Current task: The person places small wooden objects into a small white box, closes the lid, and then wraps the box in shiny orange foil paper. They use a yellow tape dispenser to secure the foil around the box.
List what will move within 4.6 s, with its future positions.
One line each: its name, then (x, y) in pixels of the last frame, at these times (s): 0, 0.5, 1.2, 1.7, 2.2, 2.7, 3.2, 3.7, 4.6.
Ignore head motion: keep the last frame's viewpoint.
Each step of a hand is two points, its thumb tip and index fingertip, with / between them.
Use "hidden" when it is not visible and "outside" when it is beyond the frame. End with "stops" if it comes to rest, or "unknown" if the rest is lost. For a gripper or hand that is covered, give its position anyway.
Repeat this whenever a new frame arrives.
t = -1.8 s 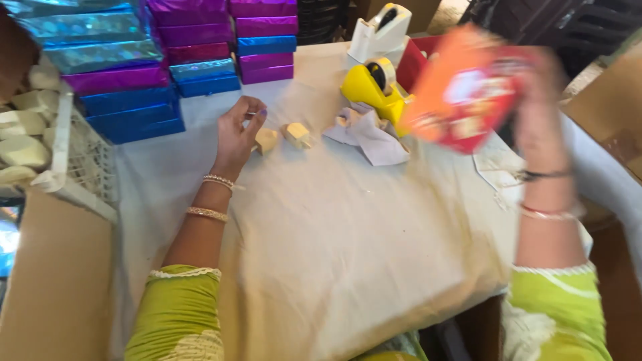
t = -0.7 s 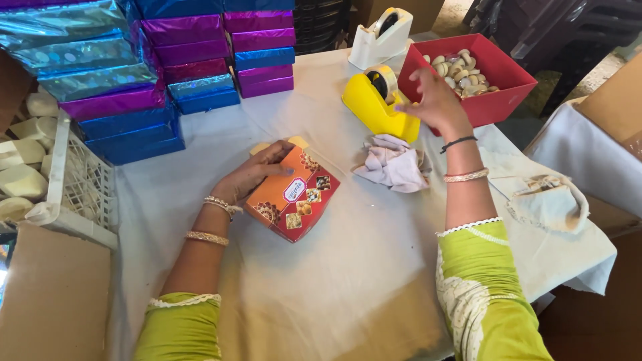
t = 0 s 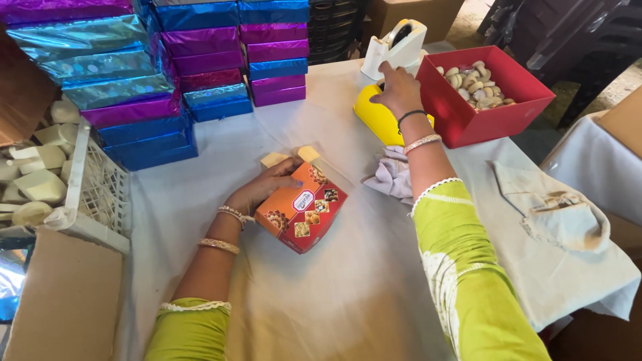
orange and red printed box lid: (302, 205) (298, 208) (269, 175) (272, 182) (293, 178) (298, 173) (292, 174) (295, 175) (297, 170)
yellow tape dispenser: (383, 114) (400, 121) (410, 125) stops
left hand: (300, 184)/(309, 166) (299, 185)/(308, 169) (269, 155)/(265, 125) (255, 131)/(255, 137) (262, 131)/(268, 136) (267, 137)/(268, 130) (268, 138)/(272, 130) (267, 144)/(273, 133) (269, 139)/(273, 132)
right hand: (372, 98)/(382, 69) (395, 95)/(415, 73) (289, 152)/(285, 139) (269, 153)/(275, 130) (278, 145)/(279, 130) (282, 140)/(283, 133) (280, 144)/(283, 132) (284, 147)/(285, 133) (292, 140)/(291, 128)

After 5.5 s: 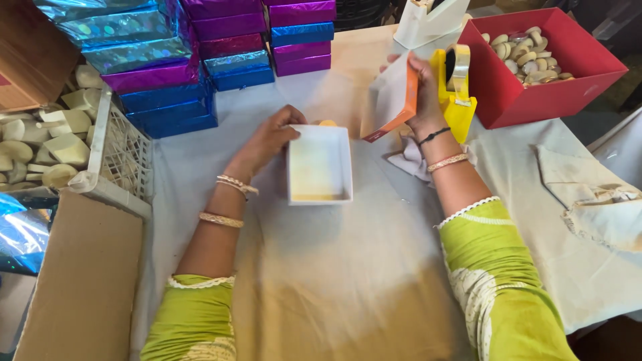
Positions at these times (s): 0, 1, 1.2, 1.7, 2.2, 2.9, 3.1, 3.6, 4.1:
small white box base: (319, 164) (315, 174) (315, 174) (315, 174) (315, 174) (315, 174) (315, 174) (303, 164) (299, 154)
blocky wooden spinning top: hidden (280, 130) (270, 131) (309, 141) (312, 150) (309, 147) (307, 131) stops
left hand: (294, 132)/(302, 125) (286, 135)/(285, 127) (272, 141)/(270, 118) (305, 152)/(298, 126) (305, 161)/(308, 138) (307, 164)/(310, 136) (294, 150)/(290, 121) (277, 146)/(280, 123) (272, 135)/(270, 115)
right hand: (411, 60)/(391, 60) (324, 129)/(323, 121) (327, 125)/(326, 118) (326, 141)/(331, 133) (319, 137)/(328, 129) (317, 128)/(329, 124) (326, 125)/(331, 115) (333, 130)/(322, 118) (330, 125)/(339, 114)

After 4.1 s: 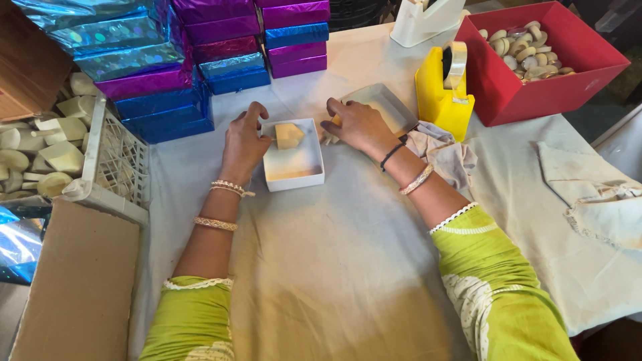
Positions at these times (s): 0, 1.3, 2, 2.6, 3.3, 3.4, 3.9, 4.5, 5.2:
small white box base: (293, 154) (293, 151) (302, 148) (309, 145) stops
blocky wooden spinning top: (335, 121) (297, 162) (315, 156) stops
left hand: (267, 137)/(264, 117) (265, 133)/(260, 116) (270, 129)/(263, 115) (266, 121)/(264, 123) stops
right hand: (324, 125)/(334, 114) (306, 162)/(304, 160) (321, 135)/(319, 112) (498, 68)/(503, 56) (525, 34)/(516, 44) (530, 36)/(518, 40) (534, 52)/(539, 53) (532, 65)/(532, 59) (517, 65)/(528, 65)

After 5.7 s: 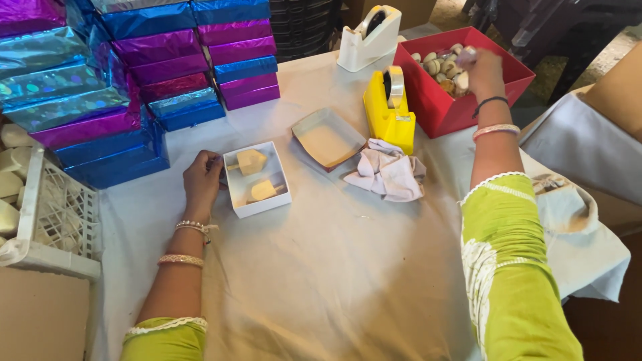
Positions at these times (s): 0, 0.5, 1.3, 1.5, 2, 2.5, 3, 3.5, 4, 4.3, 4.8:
orange and red printed box lid: (328, 138) (328, 138) (328, 138) (328, 138) (328, 138) (328, 138) (328, 138) (328, 138) (302, 140) (321, 147) (321, 147)
crumpled pale lilac cloth: (387, 171) (387, 171) (387, 171) (373, 185) (380, 165) (301, 152) (303, 174) (389, 171) (402, 170) stops
small round wooden top: hidden (382, 88) (262, 150) (265, 150) (274, 161) (274, 154) (261, 154) (249, 154) (251, 158) (248, 159) (263, 158)
small round clear plastic piece: (466, 56) (379, 52) (309, 179) (312, 191) (312, 191) (312, 191) (312, 191) (312, 191) (312, 191) (312, 191) hidden
left hand: (221, 158)/(222, 159) (253, 140)/(259, 137) (269, 149)/(266, 134) (270, 151)/(268, 136) (254, 144)/(277, 141) (252, 142)/(276, 132) (279, 149)/(293, 133) (248, 146)/(246, 131) (252, 149)/(248, 133) (244, 151)/(240, 138) (262, 158)/(261, 141)
right hand: (459, 61)/(465, 58) (377, 59)/(370, 62) (314, 184)/(307, 180) (338, 174)/(335, 160) (374, 145)/(369, 140) (288, 173)/(272, 151) (292, 167)/(289, 151) (362, 138)/(357, 128) (326, 130)/(320, 117) (343, 125)/(343, 114) (318, 190)/(306, 169)

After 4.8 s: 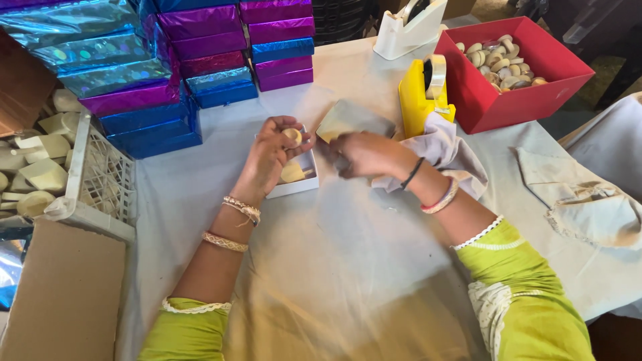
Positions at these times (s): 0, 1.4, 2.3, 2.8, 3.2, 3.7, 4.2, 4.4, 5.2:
orange and red printed box lid: (355, 126) (355, 126) (355, 126) (355, 126) (355, 126) (355, 126) (355, 126) (355, 126) (334, 123)
small round clear plastic piece: hidden (292, 139) (296, 159) stops
left hand: (290, 137)/(290, 120) (289, 137)/(289, 123) (294, 159)/(297, 148) (288, 156)/(287, 148) (286, 150)/(286, 145) (284, 171)/(284, 157) (282, 156)/(281, 145) (280, 155)/(285, 147) (273, 139)/(276, 134)
right hand: (344, 175)/(333, 152) (310, 150)/(309, 125) (308, 155)/(309, 143) (311, 155)/(311, 143) (315, 155)/(311, 149) (310, 165)/(302, 158) (300, 163)/(293, 156) (301, 160)/(292, 157) (343, 138)/(337, 131)

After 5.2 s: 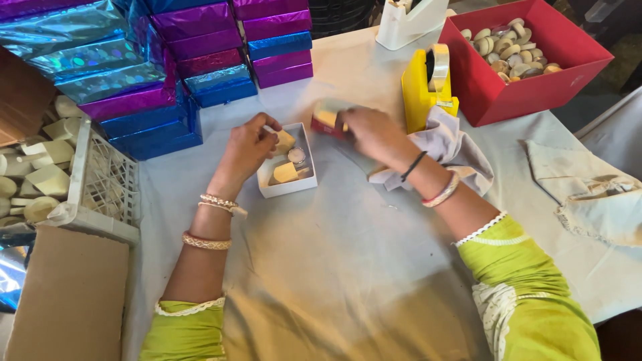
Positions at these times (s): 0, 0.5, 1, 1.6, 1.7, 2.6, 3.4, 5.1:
orange and red printed box lid: (335, 119) (279, 112) (276, 147) (279, 156) (278, 156) (288, 149) stops
left hand: (275, 137)/(278, 132) (265, 106)/(248, 80) (263, 143)/(241, 125) (267, 163)/(254, 138) (268, 160)/(255, 133) (284, 122)/(266, 97) outside outside
right hand: (347, 134)/(340, 127) (325, 110)/(319, 102) (307, 145)/(304, 129) (304, 159)/(303, 134) (302, 166)/(296, 135) (332, 141)/(324, 128) (322, 128)/(315, 127) (321, 126)/(317, 121)

